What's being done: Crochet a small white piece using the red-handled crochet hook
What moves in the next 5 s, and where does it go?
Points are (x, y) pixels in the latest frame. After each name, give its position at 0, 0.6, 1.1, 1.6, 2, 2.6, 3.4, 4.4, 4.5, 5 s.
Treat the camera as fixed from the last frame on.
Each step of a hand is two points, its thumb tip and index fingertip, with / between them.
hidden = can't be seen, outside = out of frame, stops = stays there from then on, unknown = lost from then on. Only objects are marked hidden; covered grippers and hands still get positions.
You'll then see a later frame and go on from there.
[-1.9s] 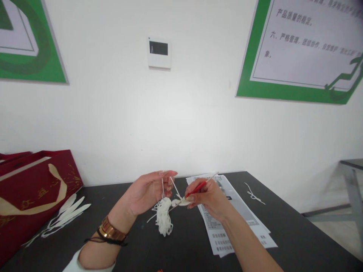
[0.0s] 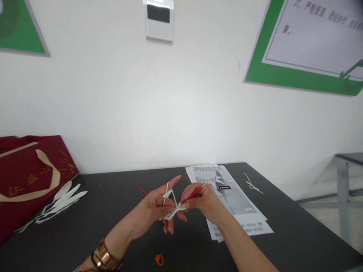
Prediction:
red-handled crochet hook: (195, 193) (191, 196) (188, 199) (190, 197) (190, 199) (187, 190) (193, 188) (193, 195) (193, 195) (196, 194)
small white crocheted piece: (177, 210) (174, 210) (173, 209) (174, 208) (175, 207) (175, 197) (177, 195) (174, 205) (175, 206) (177, 206)
left hand: (178, 206)/(177, 177) (172, 210)/(175, 180) (172, 206)/(176, 182) (176, 212)/(179, 186) (175, 207)/(178, 186) (174, 195)/(169, 171) (175, 193)/(166, 169) (173, 197)/(174, 176) (173, 200)/(176, 177) (171, 200)/(174, 178)
right hand: (183, 206)/(186, 199) (178, 209)/(182, 203) (176, 208)/(176, 205) (176, 204)/(177, 203) (178, 206)/(177, 205) (186, 186)/(184, 189) (182, 191)/(182, 189) (179, 205)/(183, 199) (180, 206)/(183, 199) (183, 205)/(188, 198)

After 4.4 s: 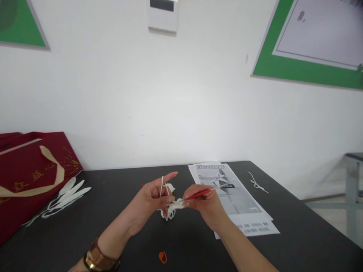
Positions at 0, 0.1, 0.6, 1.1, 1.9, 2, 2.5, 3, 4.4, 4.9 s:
red-handled crochet hook: (198, 194) (198, 194) (201, 193) (200, 198) (202, 201) (202, 202) (201, 203) (202, 202) (202, 198) (202, 198)
small white crocheted piece: (178, 204) (179, 205) (181, 205) (181, 217) (182, 225) (181, 227) (181, 230) (184, 223) (182, 216) (185, 212)
left hand: (177, 196)/(177, 173) (177, 199)/(179, 175) (175, 198)/(178, 176) (150, 178)/(153, 177) (169, 184)/(174, 193) (159, 180)/(164, 185) (176, 197)/(166, 220) (187, 211)/(194, 204) (180, 215)/(186, 223) (185, 216)/(189, 198)
right hand: (183, 204)/(187, 198) (184, 205)/(188, 198) (188, 204)/(192, 197) (188, 216)/(191, 205) (190, 222)/(191, 210) (189, 224)/(191, 211) (189, 227)/(190, 216) (188, 224)/(190, 213) (188, 214)/(190, 208) (187, 212)/(190, 204)

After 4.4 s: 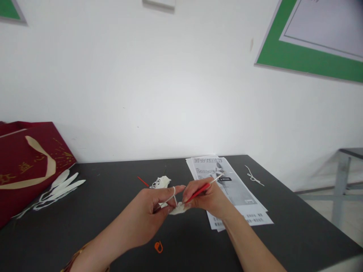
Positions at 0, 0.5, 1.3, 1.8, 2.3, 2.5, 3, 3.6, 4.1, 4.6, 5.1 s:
red-handled crochet hook: (199, 191) (199, 191) (196, 181) (193, 184) (190, 184) (191, 184) (186, 206) (185, 209) (191, 201) (187, 205) (193, 190)
small white crocheted piece: (178, 209) (181, 205) (180, 194) (176, 191) (173, 188) stops
left hand: (176, 208)/(182, 216) (180, 209)/(185, 191) (179, 193)/(180, 169) (175, 187)/(169, 162) (172, 182)/(155, 159) (172, 181)/(153, 158) (173, 184)/(158, 160) (171, 184)/(152, 161) (170, 184)/(156, 159) (171, 183)/(156, 160) (171, 183)/(153, 158)
right hand: (184, 207)/(186, 200) (183, 204)/(186, 197) (190, 180)/(188, 182) (188, 183)/(187, 184) (187, 181)/(185, 181) (186, 182)/(183, 180) (183, 208)/(173, 197) (181, 207)/(172, 197) (183, 199)/(177, 194) (186, 208)/(173, 201) (185, 189)/(181, 185)

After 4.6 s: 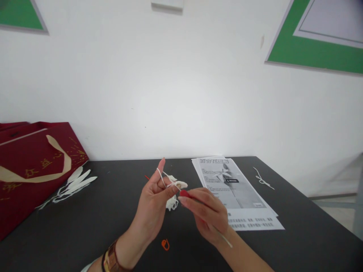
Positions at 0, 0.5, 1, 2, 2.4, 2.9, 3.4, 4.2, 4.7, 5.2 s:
red-handled crochet hook: (195, 205) (201, 191) (199, 202) (202, 196) (207, 187) (210, 188) (213, 193) (201, 182) (202, 186) (200, 200)
small white crocheted piece: (180, 184) (179, 185) (180, 184) (178, 191) (176, 190) (176, 197) (175, 208) (179, 192) stops
left hand: (178, 183)/(163, 159) (179, 183)/(160, 158) (180, 183)/(168, 158) (178, 188)/(172, 160) (176, 187)/(170, 158) (176, 195)/(175, 162) (173, 205)/(182, 173) (180, 192)/(174, 196) (184, 186)/(178, 168) (179, 186)/(176, 165)
right hand: (193, 208)/(181, 201) (192, 189)/(188, 185) (191, 198)/(185, 193) (193, 196)/(189, 191) (202, 188)/(200, 186) (204, 188)/(203, 187) (206, 196)/(206, 195) (199, 177)/(196, 179) (196, 184)/(192, 184) (194, 197)/(188, 191)

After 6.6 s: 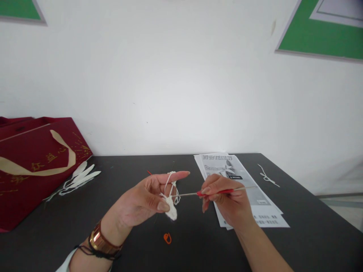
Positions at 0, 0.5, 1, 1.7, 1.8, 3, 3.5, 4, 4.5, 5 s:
red-handled crochet hook: (216, 192) (217, 192) (212, 184) (200, 181) (201, 182) (202, 182) (203, 177) (208, 189) (204, 190) (207, 181)
small white crocheted piece: (171, 209) (173, 210) (177, 213) (187, 187) (184, 187) (187, 192) (186, 185) (184, 181) (180, 185) (186, 196)
left hand: (167, 211)/(186, 176) (169, 208)/(184, 172) (176, 210)/(186, 184) (190, 184)/(181, 160) (191, 184)/(181, 161) (190, 191)/(183, 160) (188, 184)/(172, 153) (187, 180)/(170, 153) (182, 183)/(177, 157) (186, 198)/(185, 163)
right hand: (210, 194)/(209, 193) (210, 194)/(209, 192) (211, 182)/(206, 184) (196, 178)/(194, 175) (191, 183)/(192, 177) (192, 187)/(194, 184) (201, 174)/(197, 174) (200, 188)/(196, 183) (196, 190)/(192, 185) (209, 176)/(204, 182)

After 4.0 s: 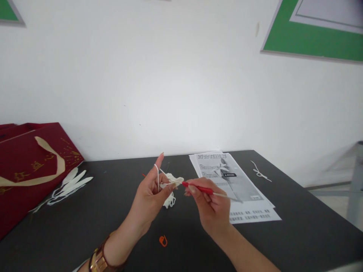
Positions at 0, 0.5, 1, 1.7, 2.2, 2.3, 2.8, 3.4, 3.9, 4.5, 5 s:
red-handled crochet hook: (199, 188) (194, 190) (198, 180) (209, 182) (213, 186) (213, 187) (205, 205) (197, 215) (203, 189) (191, 216) (195, 203)
small white crocheted piece: (176, 182) (172, 186) (176, 196) (179, 204) (179, 204) (179, 204) (176, 200) (173, 194) (173, 190) (173, 184) (169, 181)
left hand: (178, 180)/(162, 155) (173, 184)/(168, 159) (176, 199)/(177, 163) (179, 206)/(181, 168) (179, 207)/(181, 169) (179, 206)/(181, 168) (177, 203)/(177, 169) (175, 194)/(173, 167) (178, 190)/(172, 165) (176, 182)/(166, 159) (172, 182)/(164, 159)
right hand: (191, 188)/(187, 183) (187, 189)/(183, 185) (199, 175)/(194, 182) (209, 179)/(205, 185) (209, 186)/(205, 189) (208, 189)/(205, 191) (192, 207)/(190, 207) (187, 210)/(183, 211) (195, 190)/(193, 194) (183, 214)/(175, 206) (188, 200)/(179, 194)

